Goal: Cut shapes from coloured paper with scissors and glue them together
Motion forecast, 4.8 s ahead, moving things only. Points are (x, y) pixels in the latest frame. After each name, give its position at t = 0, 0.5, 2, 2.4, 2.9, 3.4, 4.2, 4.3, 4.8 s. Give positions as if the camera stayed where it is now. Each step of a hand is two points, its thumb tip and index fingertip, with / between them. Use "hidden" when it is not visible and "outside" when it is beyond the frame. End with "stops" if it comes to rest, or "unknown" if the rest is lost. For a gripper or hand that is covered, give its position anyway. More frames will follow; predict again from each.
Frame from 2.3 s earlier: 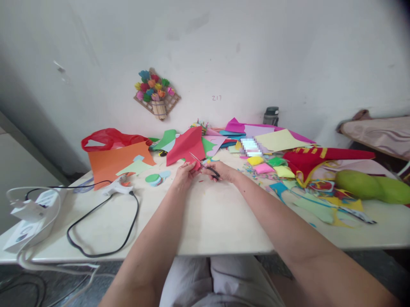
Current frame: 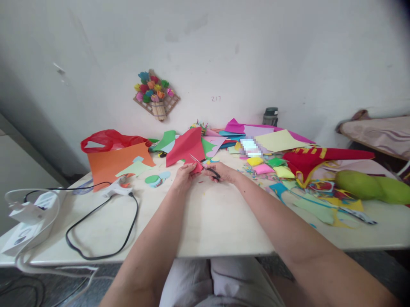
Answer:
black-handled scissors: (206, 168) (206, 168) (213, 158) (210, 160) (208, 164) stops
right hand: (201, 175)/(206, 174) (201, 175)/(206, 174) (207, 166)/(209, 158) (203, 167)/(207, 160) (205, 171)/(211, 172) (205, 175)/(210, 174) stops

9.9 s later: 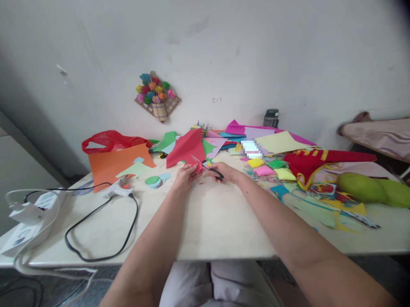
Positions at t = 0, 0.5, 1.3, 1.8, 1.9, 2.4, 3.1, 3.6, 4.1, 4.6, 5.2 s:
black-handled scissors: (207, 168) (206, 168) (206, 168) (206, 168) (206, 168) (206, 168) (214, 162) (215, 161) (213, 161) (211, 165) (210, 169)
left hand: (198, 166)/(197, 167) (198, 166)/(196, 167) (199, 166)/(196, 168) (198, 165)/(196, 167) (198, 166)/(196, 167) (198, 165)/(196, 167) (201, 168)/(199, 166) (209, 174)/(208, 168) (204, 170)/(199, 170) (199, 165)/(195, 166) (197, 166)/(194, 166)
right hand: (204, 175)/(208, 175) (203, 174)/(208, 175) (204, 176)/(208, 176) (203, 176)/(209, 176) (203, 176)/(209, 176) (203, 177)/(208, 175) (207, 170)/(212, 165) (209, 168)/(212, 161) (206, 167)/(210, 160) (207, 170)/(213, 173) (208, 175)/(210, 177)

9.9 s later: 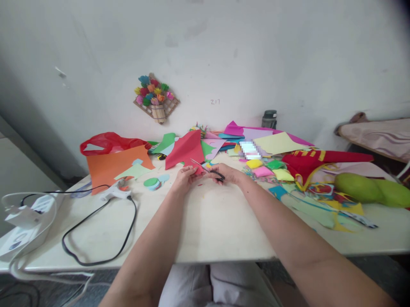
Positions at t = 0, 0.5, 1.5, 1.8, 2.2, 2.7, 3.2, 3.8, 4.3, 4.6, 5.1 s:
black-handled scissors: (208, 171) (208, 171) (208, 171) (207, 171) (207, 171) (207, 171) (207, 171) (208, 171) (210, 161) (208, 163) (212, 160)
small red paper piece: (199, 171) (199, 172) (200, 172) (200, 172) (200, 172) (200, 172) (199, 172) (198, 171) (203, 176) (203, 178) (201, 170)
left hand: (197, 169)/(195, 170) (198, 168)/(196, 170) (199, 169)/(197, 171) (199, 168)/(197, 171) (199, 169)/(196, 172) (199, 169)/(197, 171) (199, 169)/(197, 171) (197, 168)/(194, 169) (207, 176)/(201, 175) (210, 178)/(204, 176) (204, 171)/(200, 172)
right hand: (205, 177)/(210, 178) (205, 178)/(209, 178) (205, 178)/(208, 177) (204, 177)/(208, 177) (204, 178)/(208, 177) (204, 178)/(208, 177) (203, 178)/(206, 177) (204, 177)/(208, 176) (206, 174)/(209, 165) (208, 173)/(206, 165) (208, 169)/(209, 161)

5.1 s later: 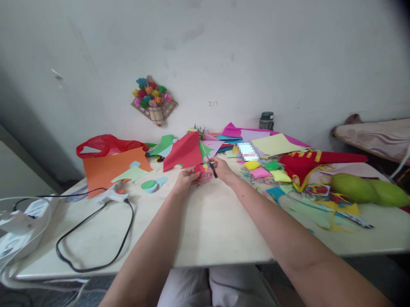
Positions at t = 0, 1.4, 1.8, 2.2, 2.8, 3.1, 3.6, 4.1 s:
black-handled scissors: (209, 162) (205, 171) stops
left hand: (202, 173)/(198, 174) (193, 169)/(189, 172) (193, 169)/(189, 171) (193, 169)/(189, 171) (193, 169)/(190, 171) stops
right hand: (206, 171)/(207, 163) (201, 178)/(206, 179) stops

